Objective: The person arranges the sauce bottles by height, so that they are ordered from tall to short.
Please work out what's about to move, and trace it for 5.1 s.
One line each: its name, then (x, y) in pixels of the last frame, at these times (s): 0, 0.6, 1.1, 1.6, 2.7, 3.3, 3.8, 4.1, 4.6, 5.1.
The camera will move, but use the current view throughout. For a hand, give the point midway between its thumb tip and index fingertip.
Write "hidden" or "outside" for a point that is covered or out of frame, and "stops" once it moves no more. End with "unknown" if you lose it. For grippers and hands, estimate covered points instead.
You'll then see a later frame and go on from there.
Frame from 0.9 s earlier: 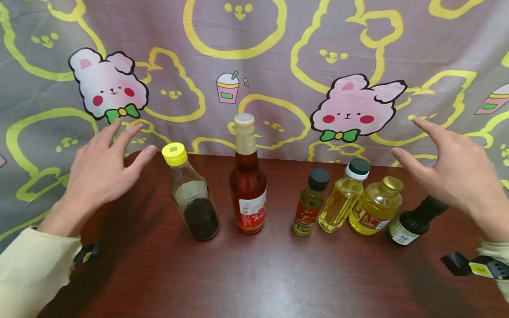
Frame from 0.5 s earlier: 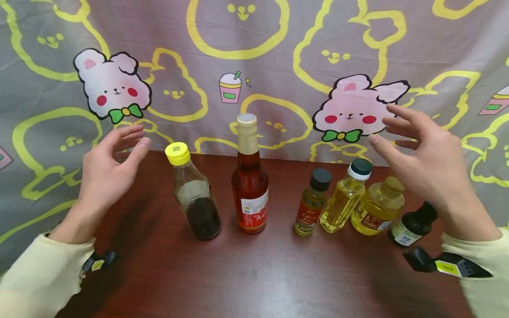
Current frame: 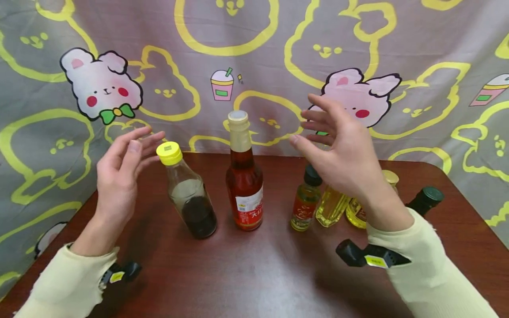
tall red vinegar bottle with gold neck: (244, 181) (244, 181) (244, 181) (243, 180) (243, 179) (243, 179) (240, 177) (239, 170) (232, 151) (231, 140)
left hand: (145, 135) (169, 163) (177, 182) (181, 190) stops
right hand: (298, 118) (247, 158) (244, 179) (246, 184) (244, 187) (242, 187) (240, 183) (239, 175) (231, 154) (230, 141)

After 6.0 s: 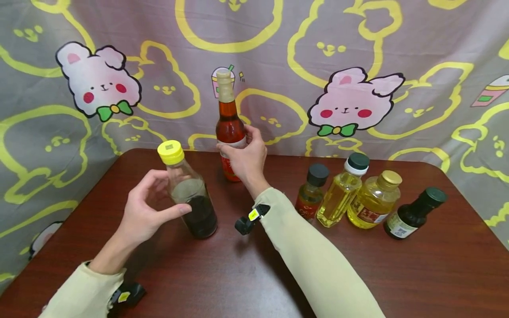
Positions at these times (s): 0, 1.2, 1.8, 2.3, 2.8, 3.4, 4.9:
right hand: (230, 133) (230, 130) (231, 129) (233, 126) (289, 117) (363, 151) (347, 185)

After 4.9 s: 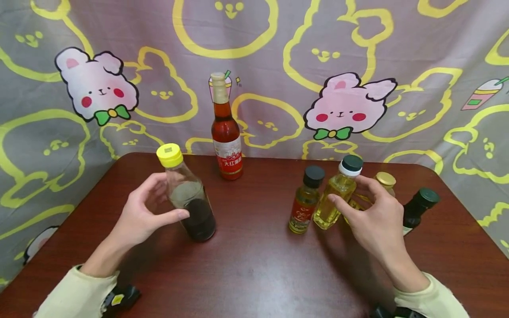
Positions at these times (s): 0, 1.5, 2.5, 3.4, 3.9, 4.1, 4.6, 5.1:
dark sauce bottle with yellow cap: (188, 196) (199, 180) (244, 152) (261, 142) stops
left hand: (181, 194) (199, 176) (245, 147) (262, 135) (262, 133) (260, 134) (260, 134) (255, 136)

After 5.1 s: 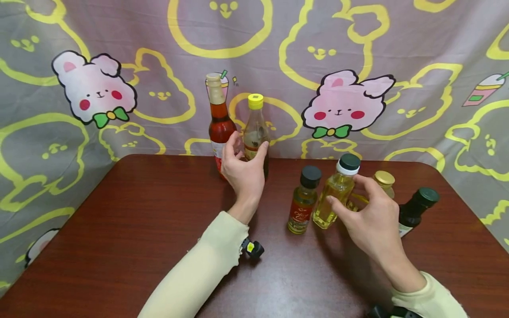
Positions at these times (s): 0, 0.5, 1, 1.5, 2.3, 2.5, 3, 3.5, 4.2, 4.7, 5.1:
slim clear oil bottle with green and white cap: (336, 192) (337, 191) (337, 191) (337, 191) (337, 191) (337, 190) (337, 191) (331, 191) (323, 156) (305, 147) (296, 145)
left hand: (252, 136) (285, 165) (306, 191) (307, 194) stops
right hand: (339, 188) (340, 188) (339, 188) (339, 188) (339, 188) (339, 188) (339, 188) (331, 186) (321, 149) (303, 143) (296, 139)

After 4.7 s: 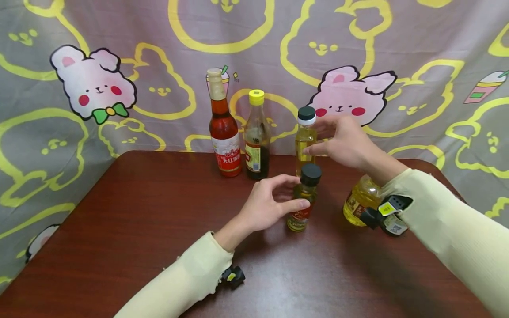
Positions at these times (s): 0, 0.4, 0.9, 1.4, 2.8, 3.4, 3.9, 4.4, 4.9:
slim clear oil bottle with green and white cap: (306, 144) (297, 142) (290, 145) stops
right hand: (304, 140) (297, 136) (291, 139) (288, 139) (313, 128) (377, 142) (417, 172) (420, 195) (417, 196)

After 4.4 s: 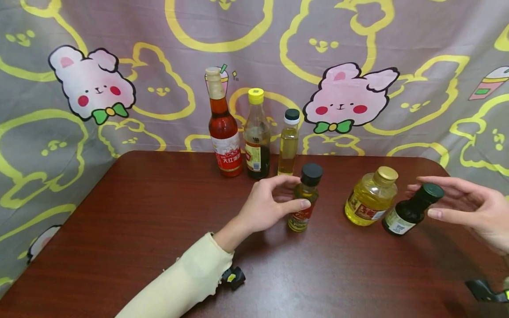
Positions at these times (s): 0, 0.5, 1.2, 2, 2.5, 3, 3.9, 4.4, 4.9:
small oil bottle with black cap and red label: (305, 199) (304, 198) (304, 198) (304, 198) (304, 179) (310, 160) (313, 153) stops
left hand: (306, 193) (305, 193) (305, 194) (305, 196) (307, 173) (312, 155) (315, 147) stops

